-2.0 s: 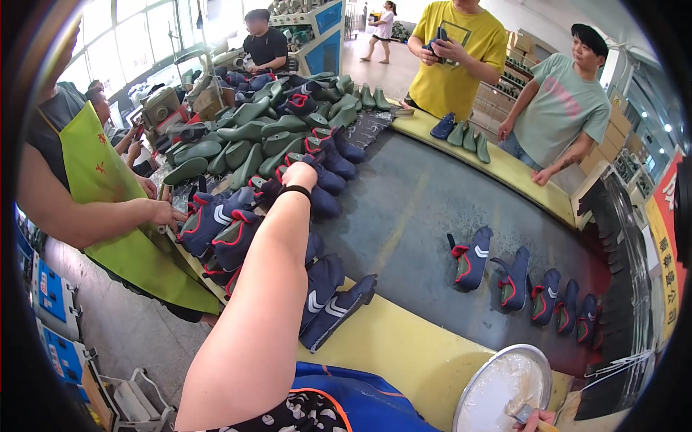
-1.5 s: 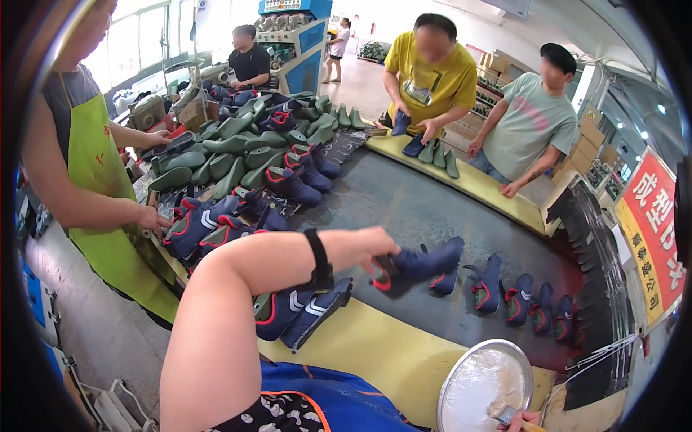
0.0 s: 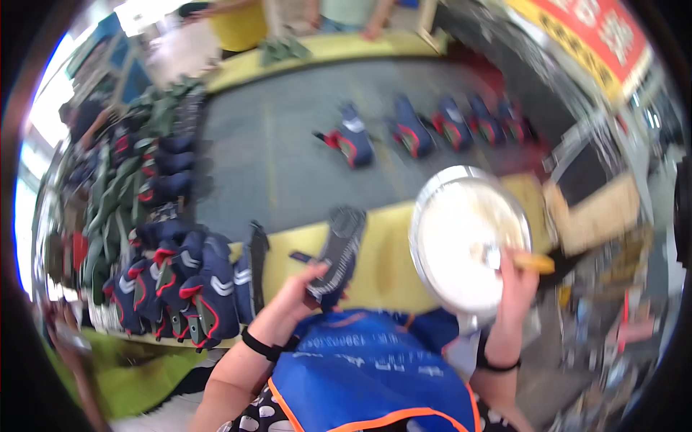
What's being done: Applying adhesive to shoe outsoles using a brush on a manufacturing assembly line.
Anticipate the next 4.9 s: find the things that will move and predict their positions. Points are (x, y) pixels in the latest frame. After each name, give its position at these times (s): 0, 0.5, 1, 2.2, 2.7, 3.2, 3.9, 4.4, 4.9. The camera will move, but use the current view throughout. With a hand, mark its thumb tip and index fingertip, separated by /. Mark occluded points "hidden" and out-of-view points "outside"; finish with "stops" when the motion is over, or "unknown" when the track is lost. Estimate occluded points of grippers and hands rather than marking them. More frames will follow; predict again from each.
yellow-handled glue brush: (517, 260) (483, 253) (493, 279) (495, 256) (476, 278) (501, 237) (534, 258) (539, 267) (541, 249)
navy shoe with red trim: (337, 255) (395, 267) (414, 278) (410, 272) (410, 256) (411, 271) (338, 186) (327, 140) (348, 140)
left hand: (323, 267)/(340, 267) (364, 296)/(368, 246) (390, 291)/(397, 252) (375, 301)/(385, 249) (383, 291)/(382, 235) (373, 302)/(387, 243) (337, 210)/(312, 185) (344, 159)/(310, 139) (392, 209)/(371, 177)
right hand: (503, 256)/(506, 252) (472, 257)/(479, 253) (484, 273)/(490, 261) (478, 247)/(484, 251) (461, 263)/(467, 271) (485, 231)/(492, 234) (525, 250)/(529, 244) (533, 260)/(535, 255) (543, 242)/(545, 233)

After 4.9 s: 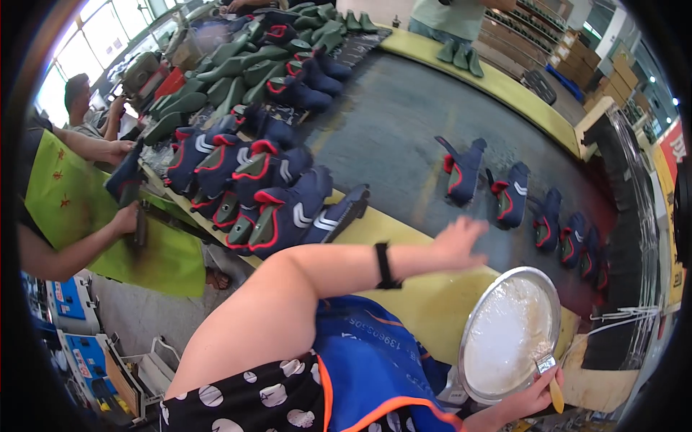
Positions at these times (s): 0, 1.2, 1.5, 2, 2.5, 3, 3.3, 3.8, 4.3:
yellow-handled glue brush: (550, 378) (544, 370) (546, 380) (544, 387) (543, 377) (536, 377) (533, 381) (528, 380) (512, 349)
navy shoe with white chevrons: (294, 211) (298, 205) (293, 188) (408, 281) (404, 264) (404, 265) (402, 265) (403, 261) (449, 321)
left hand: (480, 264)/(483, 226) (297, 245)/(294, 194) (294, 229)/(300, 174) (383, 307)/(407, 266) (380, 292)/(395, 238) (380, 290)/(394, 241) (373, 294)/(393, 242) (385, 280)/(388, 250) (421, 327)/(439, 294)
right hand: (557, 374)/(561, 368) (550, 355)/(548, 356) (550, 366)/(548, 367) (549, 378)/(549, 372) (540, 374)/(551, 364) (521, 375)/(543, 367) (526, 378)/(542, 368) (529, 374)/(532, 366) (506, 345)/(513, 347)

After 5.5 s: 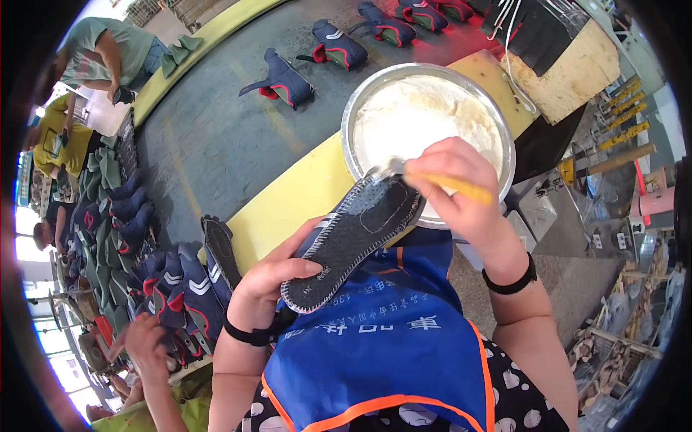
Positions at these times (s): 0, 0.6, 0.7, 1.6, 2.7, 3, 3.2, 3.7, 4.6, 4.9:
yellow-handled glue brush: (432, 178) (443, 158) (440, 167) (450, 137) (517, 143) (529, 154) (533, 145) (499, 114) (511, 136) (511, 150)
navy shoe with white chevrons: (353, 240) (347, 223) (344, 216) (347, 223) (259, 122) (256, 106) (274, 88) stops
navy shoe with red trim: hidden hidden hidden hidden hidden hidden hidden (134, 225) (155, 224) (215, 203)
left hand: (316, 269)/(339, 221) (320, 271)/(326, 207) (323, 265)/(325, 202) (302, 263)/(333, 211) (259, 116)/(245, 121) (275, 121)/(243, 111) (299, 116)/(279, 115) (125, 222)/(121, 226) (115, 223)/(117, 213) (147, 210)/(156, 189)
right hand: (413, 186)/(415, 176) (420, 151)/(431, 160) (413, 159)/(423, 168) (413, 142)/(421, 127) (505, 141)/(508, 132) (516, 151)/(518, 143) (525, 138)/(522, 132) (487, 103)/(486, 100) (502, 129)/(499, 124) (502, 142)/(501, 138)

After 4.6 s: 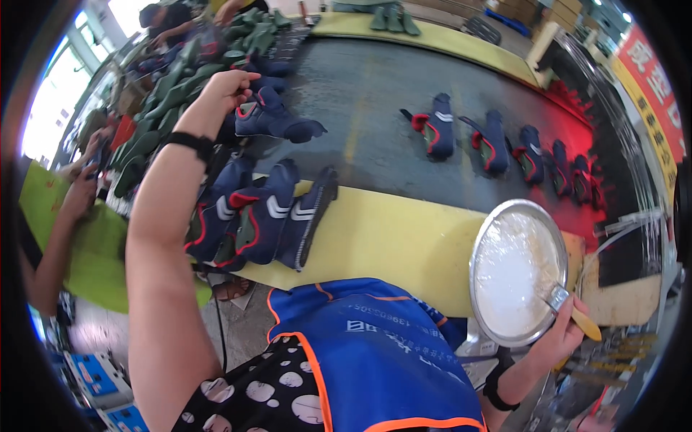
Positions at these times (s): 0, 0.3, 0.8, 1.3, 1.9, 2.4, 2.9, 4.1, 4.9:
yellow-handled glue brush: (570, 310) (564, 318) (560, 318) (532, 299) (554, 303) (539, 306) (524, 301) (509, 304) (556, 290)
navy shoe with red trim: (277, 120) (368, 172) (408, 249) (375, 258) (387, 248) (440, 283) (439, 289) (447, 257) (441, 253)
left hand: (249, 80)/(258, 75) (324, 115)/(339, 108) (372, 228)/(427, 217) (339, 273)/(359, 216) (372, 272)/(382, 234) (435, 294)/(447, 262) (441, 291)/(449, 275) (438, 283)/(451, 237) (428, 269)/(445, 232)
right hand: (569, 302)/(569, 298) (563, 309)/(565, 307) (561, 312)/(562, 309) (525, 292)/(532, 292) (550, 288)/(554, 288) (532, 298)/(540, 292) (516, 297)/(521, 288) (506, 287)/(508, 297) (547, 276)/(553, 278)

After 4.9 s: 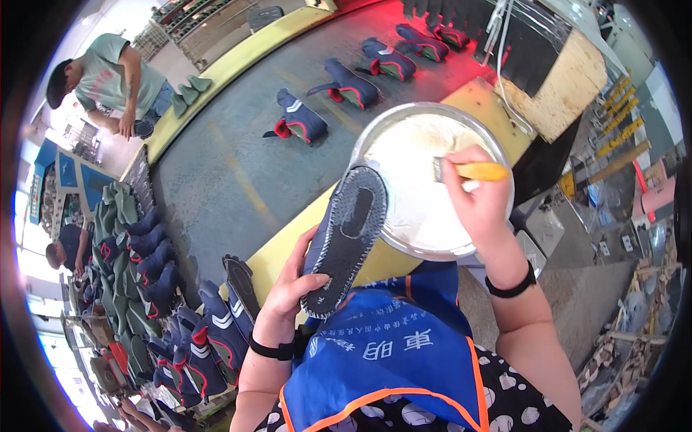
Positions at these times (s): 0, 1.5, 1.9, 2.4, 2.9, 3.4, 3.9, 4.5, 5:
yellow-handled glue brush: (467, 171) (472, 176) (467, 181) (473, 181) (449, 180) (432, 236) (451, 213) (443, 197) (423, 235)
navy shoe with red trim: (346, 240) (281, 135) stops
navy shoe with white chevrons: (222, 324) (196, 330) (207, 328) (203, 302) (339, 261) (363, 254) (366, 265) (364, 258) (358, 240)
left hand: (325, 278)/(327, 226) (246, 324)/(211, 317) (249, 338)/(206, 322) (220, 334)/(234, 295) (320, 292)/(322, 256) (347, 285)/(346, 243) (333, 292)/(350, 254) (337, 299)/(338, 249) (349, 285)/(334, 239)
right hand: (444, 168)/(451, 165) (464, 166)/(464, 167) (457, 170)/(458, 172) (458, 179)/(460, 169) (436, 188)/(442, 184) (426, 241)/(417, 231) (425, 218)/(427, 205) (425, 193)/(433, 194) (402, 228)/(414, 231)

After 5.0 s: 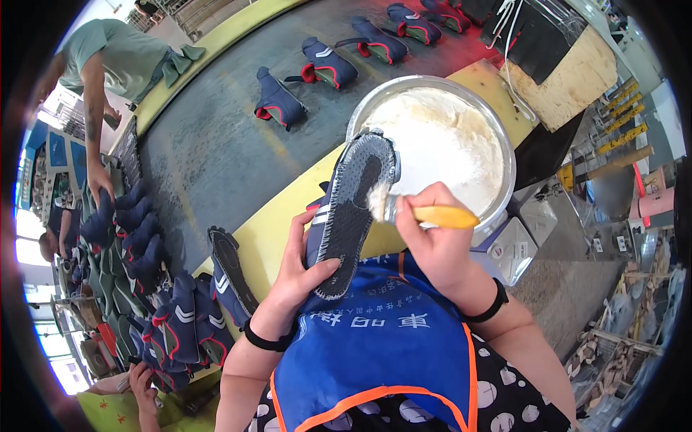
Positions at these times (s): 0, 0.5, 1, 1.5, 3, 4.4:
yellow-handled glue brush: (422, 212) (441, 173) (440, 157) (506, 158) (498, 150) (483, 174)
navy shoe with white chevrons: (350, 214) (355, 233) (348, 237) (254, 161) (255, 115) (255, 115)
navy shoe with red trim: hidden (128, 250) (128, 250) (128, 250) (126, 254) (308, 237)
left hand: (339, 262)/(324, 212) (331, 284)/(322, 219) (305, 280)/(326, 230) (245, 158)/(253, 163) (125, 281)/(120, 274) (273, 236)/(270, 231)
right hand: (400, 202)/(412, 207) (418, 161)/(435, 161) (414, 160)/(422, 152) (490, 153)/(495, 151) (490, 141)/(490, 143) (472, 166)/(476, 163)

